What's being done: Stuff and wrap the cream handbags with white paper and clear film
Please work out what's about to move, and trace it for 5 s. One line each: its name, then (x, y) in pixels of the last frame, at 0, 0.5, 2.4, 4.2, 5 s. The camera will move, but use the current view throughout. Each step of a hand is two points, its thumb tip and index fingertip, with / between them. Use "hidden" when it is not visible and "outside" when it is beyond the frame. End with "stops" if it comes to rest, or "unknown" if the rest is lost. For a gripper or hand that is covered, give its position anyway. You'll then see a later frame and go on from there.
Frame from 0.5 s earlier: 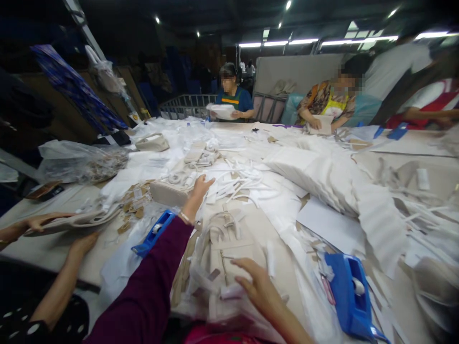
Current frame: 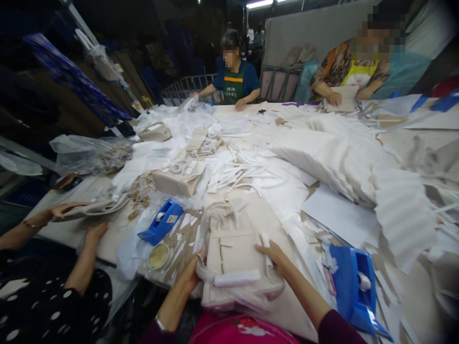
cream handbag with zip pocket: (235, 260) (249, 250) stops
film-wrapped cream bag strap: (240, 282) (242, 274) (244, 265) (314, 242) (303, 219)
left hand: (208, 247)/(212, 245) (229, 227)/(228, 221) (210, 229)/(209, 227) (202, 250)/(201, 251) (229, 230)/(228, 230)
right hand: (259, 245)/(262, 242) (277, 242)/(278, 240) (232, 245)/(223, 241) (322, 250)/(325, 248) unknown

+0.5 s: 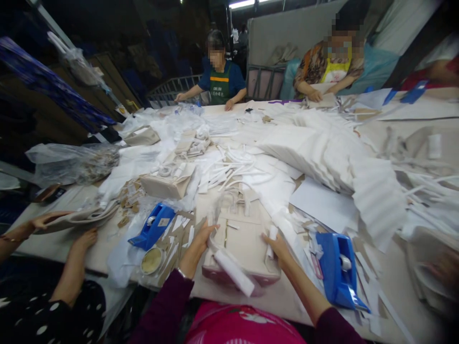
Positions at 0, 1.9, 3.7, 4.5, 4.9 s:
film-wrapped cream bag strap: (233, 269) (230, 259) (299, 233) (289, 212) (289, 212)
left hand: (218, 226)/(217, 220) (200, 230)/(200, 228) (194, 251)/(194, 252) (218, 229)/(218, 229) unknown
right hand: (265, 236)/(267, 235) (219, 242)/(211, 239) (306, 240)/(310, 237) unknown

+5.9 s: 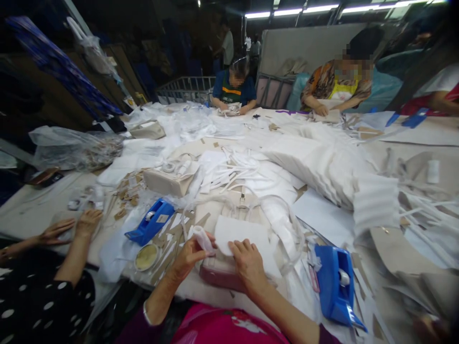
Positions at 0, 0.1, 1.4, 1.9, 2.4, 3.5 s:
white foam wrapping sheet: (245, 244) (245, 243) (237, 240) (236, 239) (235, 237) (234, 235)
film-wrapped cream bag strap: (290, 222) (290, 222) hidden (288, 248) (281, 257) (304, 237)
left hand: (211, 252)/(212, 240) (207, 256)/(210, 243) (252, 244)/(260, 238) (260, 254)/(262, 237) (262, 259)/(262, 233) (251, 239)/(254, 226)

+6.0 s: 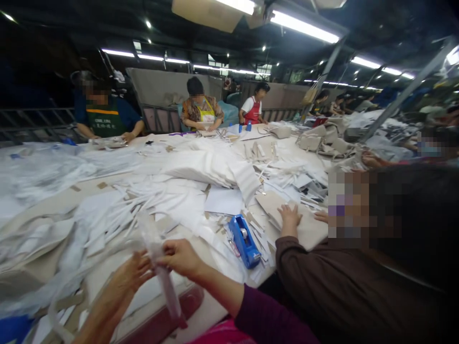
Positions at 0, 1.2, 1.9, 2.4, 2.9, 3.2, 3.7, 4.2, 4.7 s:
film-wrapped cream bag strap: (158, 260) (147, 248) (148, 249) (154, 241) (151, 246) (153, 241) (150, 248) (155, 259) (156, 266)
right hand: (153, 265)/(158, 260) (170, 257)/(168, 272) (161, 256)/(151, 262) (158, 253)/(160, 261) (163, 263)/(159, 268) (156, 265)/(156, 267) (155, 267)/(155, 269) (160, 269)/(160, 271) (159, 277)/(159, 276)

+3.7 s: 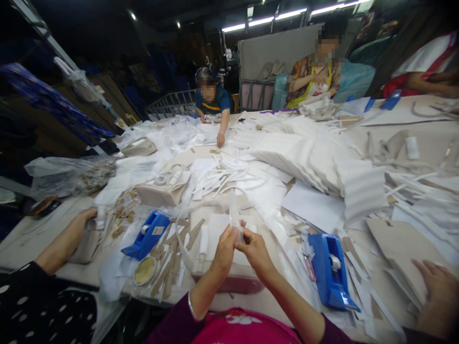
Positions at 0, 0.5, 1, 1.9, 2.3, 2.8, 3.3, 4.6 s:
film-wrapped cream bag strap: (235, 224) (237, 235) (235, 240) (239, 231) (237, 230) (236, 230) (237, 231) (233, 228)
left hand: (238, 227)/(243, 222) (239, 227)/(245, 227) (237, 227)/(243, 229) (236, 216)/(239, 222) (235, 216)/(239, 223) (233, 221)/(231, 228) unknown
right hand: (236, 243)/(237, 244) (239, 246)/(239, 248) (236, 250)/(236, 249) (237, 241)/(236, 237) (238, 239)/(235, 232) (239, 239)/(239, 239) (241, 240)/(238, 239) (240, 230)/(229, 224)

